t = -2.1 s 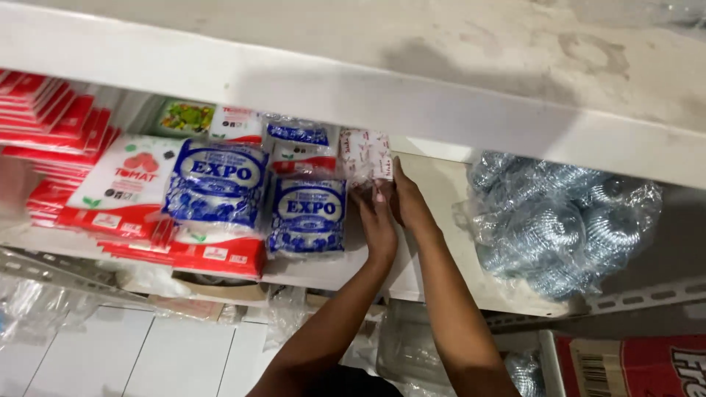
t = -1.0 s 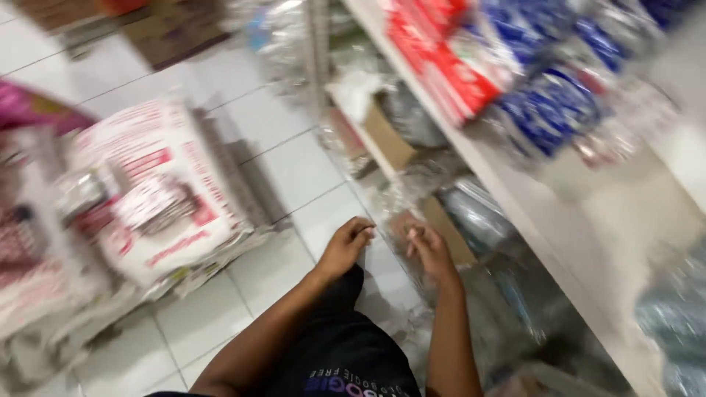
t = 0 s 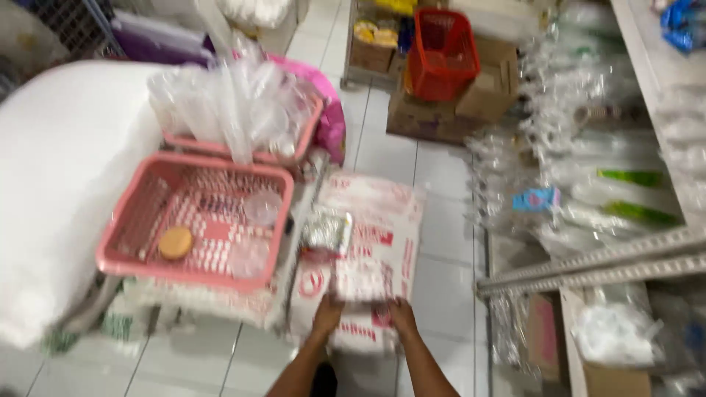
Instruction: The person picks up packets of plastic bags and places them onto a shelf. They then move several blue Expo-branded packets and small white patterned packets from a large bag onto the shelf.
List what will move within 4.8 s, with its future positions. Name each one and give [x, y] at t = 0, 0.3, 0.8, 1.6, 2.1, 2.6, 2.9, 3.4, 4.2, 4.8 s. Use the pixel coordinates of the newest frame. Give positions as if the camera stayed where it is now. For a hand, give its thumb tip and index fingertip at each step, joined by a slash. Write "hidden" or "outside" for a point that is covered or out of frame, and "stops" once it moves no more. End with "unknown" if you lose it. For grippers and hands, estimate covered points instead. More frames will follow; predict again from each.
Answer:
white packet with red pattern: [362, 279] [362, 274] [364, 269] outside outside outside outside outside stops
white packet with red pattern: hidden hidden hidden [377, 285] [377, 285] [377, 285] [377, 285] [377, 285] [377, 285] [356, 260]
left hand: [345, 300]/[340, 296] [345, 283]/[340, 278] [346, 275]/[344, 273] [502, 362]/[502, 325] outside outside outside outside outside/[396, 387] [336, 284]/[321, 271]
right hand: [388, 300]/[389, 299] [385, 283]/[392, 281] [393, 269]/[390, 272] outside/[505, 386] outside outside outside outside outside [365, 275]/[387, 267]

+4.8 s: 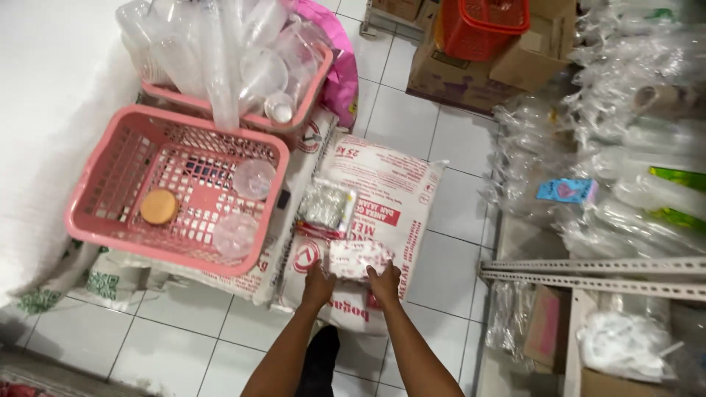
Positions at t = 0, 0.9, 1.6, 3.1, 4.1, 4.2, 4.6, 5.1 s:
white packet with red pattern: [359, 259] [433, 319] outside outside stops
white packet with red pattern: hidden [356, 256] [356, 256] [356, 256] [356, 256] [356, 256] [366, 270] [409, 301]
left hand: [337, 271]/[322, 256] [420, 329]/[413, 321] outside outside [345, 319]/[338, 312] [344, 309]/[335, 298] [337, 282]/[331, 279] [370, 290]/[364, 286]
right hand: [368, 265]/[391, 257] [406, 315]/[432, 282] outside outside [405, 341]/[397, 343] [393, 323]/[389, 327] [382, 290]/[383, 293] [422, 322]/[424, 326]

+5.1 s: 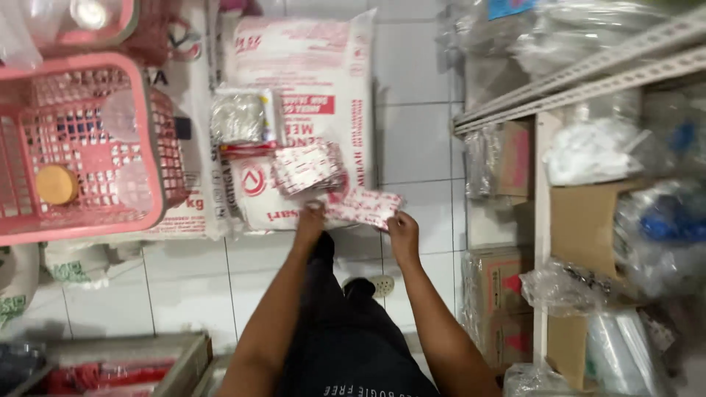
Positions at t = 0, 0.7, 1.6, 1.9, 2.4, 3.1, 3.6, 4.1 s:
white packet with red pattern: [363, 206] outside outside outside outside outside hidden hidden
blue Expo packet: outside outside outside outside outside outside outside [425, 245]
left hand: [325, 206]/[321, 201] outside outside outside outside [473, 276]/[469, 278] [306, 204]/[306, 201] [407, 227]/[400, 205]
right hand: [388, 219]/[391, 222] outside outside outside outside [542, 299]/[528, 290] outside [430, 236]/[419, 231]

